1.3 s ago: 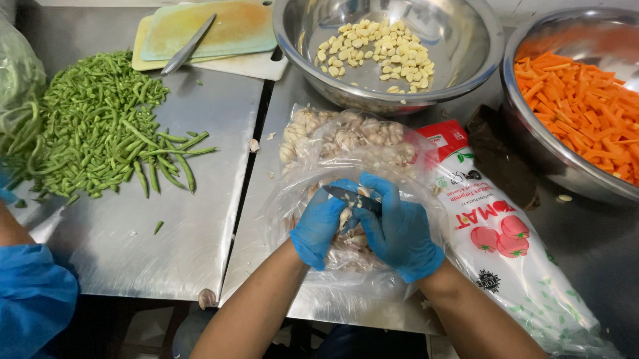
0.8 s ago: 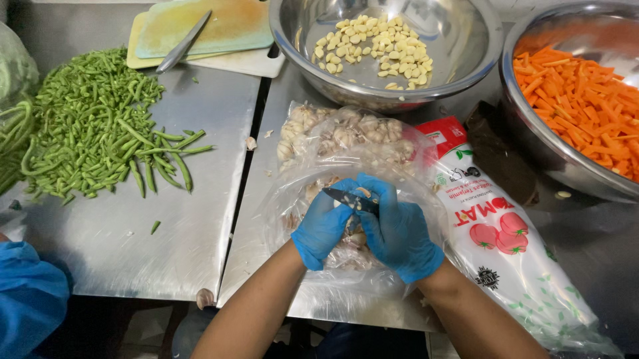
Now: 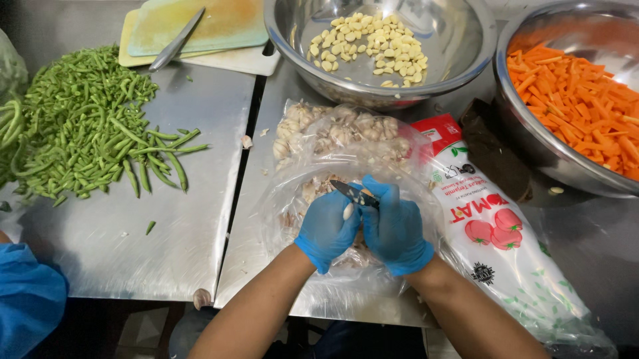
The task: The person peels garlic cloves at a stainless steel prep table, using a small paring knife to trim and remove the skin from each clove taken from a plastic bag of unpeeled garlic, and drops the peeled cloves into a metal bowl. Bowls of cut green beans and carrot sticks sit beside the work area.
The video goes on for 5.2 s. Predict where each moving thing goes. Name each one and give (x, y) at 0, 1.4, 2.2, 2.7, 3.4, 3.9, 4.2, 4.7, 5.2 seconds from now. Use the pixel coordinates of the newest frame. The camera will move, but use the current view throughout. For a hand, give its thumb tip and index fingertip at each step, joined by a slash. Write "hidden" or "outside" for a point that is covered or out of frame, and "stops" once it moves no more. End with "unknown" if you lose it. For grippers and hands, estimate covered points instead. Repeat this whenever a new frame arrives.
small paring knife: (359, 196) (378, 181) (383, 185) (378, 184) (353, 200) (348, 194) (358, 185) (351, 189) (351, 185)
garlic clove: (365, 192) (362, 193) (367, 191) (357, 190) (342, 184) (339, 184) (346, 187) (340, 179) (342, 180)
garlic clove: (348, 211) (338, 202) (350, 217) (332, 199) (314, 194) (320, 200) (323, 203) (322, 201) (321, 195)
left hand: (358, 205)/(362, 200) (361, 197)/(354, 193) (364, 204)/(359, 189) (352, 190)/(358, 184) (336, 184)/(341, 181) (338, 189)/(340, 183) (342, 191)/(347, 183) (336, 187)/(339, 162) (339, 182)/(339, 174)
right hand: (363, 203)/(370, 182) (381, 188)/(372, 196) (388, 188)/(375, 197) (388, 182)/(376, 213) (359, 210)/(354, 170) (356, 210)/(352, 174) (361, 205)/(356, 169) (357, 206)/(350, 171) (357, 206)/(349, 173)

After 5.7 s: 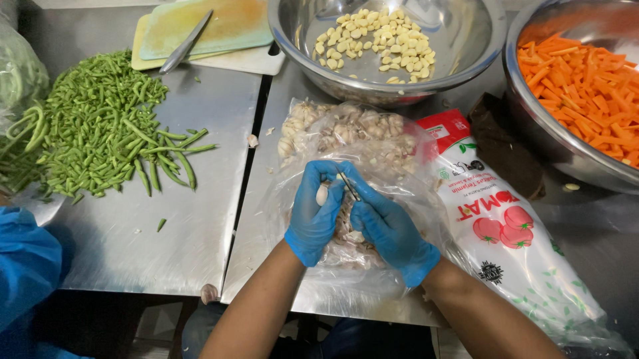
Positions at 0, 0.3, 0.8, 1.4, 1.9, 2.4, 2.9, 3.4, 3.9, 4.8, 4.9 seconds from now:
small paring knife: (351, 188) (351, 190) (354, 181) (350, 184) (356, 183) (347, 193) (348, 192) (350, 188) (360, 178) (370, 183) (371, 183)
right hand: (358, 211)/(351, 177) (358, 212)/(349, 177) (363, 202)/(351, 173) (359, 203)/(351, 170) (362, 203)/(352, 170) (356, 211)/(351, 172) (357, 207)/(355, 165) (360, 204)/(356, 173) (364, 198)/(360, 165) (376, 192)/(355, 182) (376, 191)/(356, 180)

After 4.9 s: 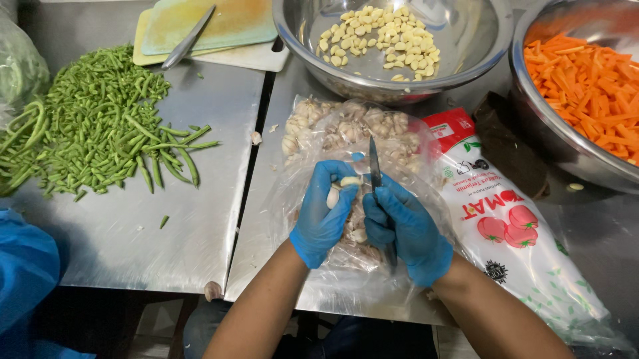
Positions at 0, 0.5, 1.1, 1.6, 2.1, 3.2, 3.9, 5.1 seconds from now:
small paring knife: (376, 182) (359, 194) (381, 183) (359, 197) (358, 191) (387, 180) (356, 182) (354, 215)
garlic clove: (332, 196) (337, 201) (330, 199) (335, 201) (332, 198) (322, 200) (334, 71) (335, 189)
left hand: (351, 187)/(348, 173) (352, 194)/(351, 182) (351, 191)/(351, 181) (353, 193)/(353, 180) (350, 189)/(348, 177) (342, 185)/(337, 173) (360, 65)/(365, 70) (367, 188)/(337, 189)
right hand: (382, 189)/(362, 178) (365, 210)/(358, 169) (382, 199)/(364, 170) (370, 208)/(361, 164) (369, 205)/(360, 167) (389, 188)/(375, 162) (360, 199)/(361, 193) (359, 225)/(343, 212)

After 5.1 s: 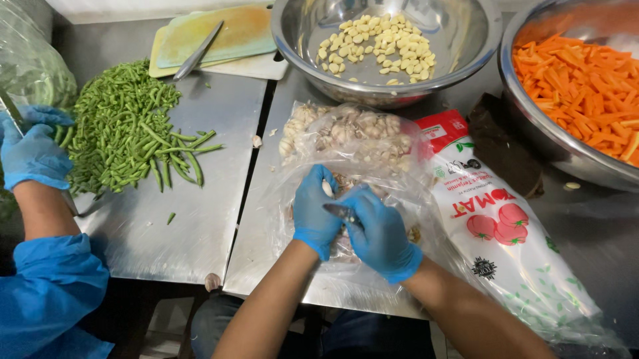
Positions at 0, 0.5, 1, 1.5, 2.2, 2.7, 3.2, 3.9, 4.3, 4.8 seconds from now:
small paring knife: (342, 211) (390, 192) (374, 195) (377, 189) (348, 202) (345, 204) (346, 198) (373, 181) (371, 183) (368, 185)
garlic clove: (327, 187) (332, 185) (354, 196) (351, 190) (349, 196) (351, 201) (354, 197) (359, 191) (356, 192) (336, 178)
left hand: (358, 187)/(330, 188) (325, 173)/(339, 181) (341, 188)/(350, 190) (351, 196)/(354, 179) (343, 204)/(354, 187) (347, 212)/(361, 194) (354, 216)/(355, 209) (354, 200)/(353, 185) (357, 195)/(361, 192) (329, 172)/(345, 174)
right hand: (348, 220)/(332, 207) (373, 190)/(365, 183) (351, 201)/(354, 184) (362, 196)/(365, 185) (364, 210)/(358, 183) (359, 212)/(356, 191) (355, 210)/(360, 195) (380, 192)/(368, 198) (379, 191)/(364, 197) (374, 192)/(362, 197)

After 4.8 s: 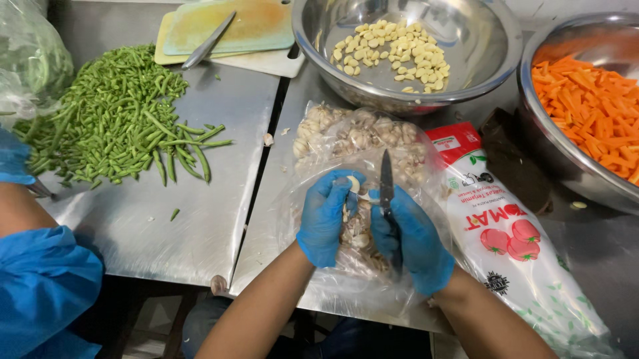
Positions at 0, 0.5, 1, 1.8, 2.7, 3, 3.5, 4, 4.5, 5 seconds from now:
small paring knife: (386, 192) (367, 194) (365, 193) (365, 193) (372, 190) (375, 187) (365, 195) stops
small bunch of garlic cloves: (345, 209) (338, 199) (338, 201) (338, 199) (338, 198) (332, 193) (331, 194) (331, 196) (334, 195) (337, 192)
left hand: (347, 177)/(362, 180) (359, 191)/(369, 175) (361, 193)/(370, 178) (358, 193)/(369, 177) stops
right hand: (393, 200)/(379, 204) (374, 214)/(367, 180) (373, 213)/(368, 182) (374, 211)/(367, 179) (379, 206)/(368, 182) (380, 206)/(378, 168) (372, 210)/(369, 174) (372, 212)/(369, 176) (376, 212)/(372, 178) (375, 215)/(375, 172)

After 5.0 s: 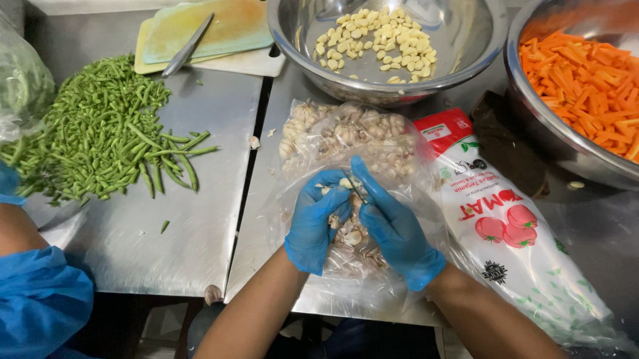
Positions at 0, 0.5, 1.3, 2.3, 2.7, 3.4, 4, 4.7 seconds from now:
small bunch of garlic cloves: (326, 190) (333, 193) (331, 198) (328, 189) (330, 191) (326, 207) (324, 195) (323, 199)
left hand: (343, 189)/(349, 180) (349, 197)/(354, 184) (357, 195)/(357, 186) (347, 192)/(349, 185) (350, 189)/(352, 180) (350, 196)/(347, 182) (343, 189)/(346, 178) (345, 192)/(349, 181)
right hand: (364, 212)/(362, 168) (365, 212)/(360, 174) (367, 207)/(362, 172) (364, 208)/(363, 165) (369, 204)/(360, 175) (364, 213)/(355, 185) (366, 208)/(359, 179) (362, 214)/(355, 179)

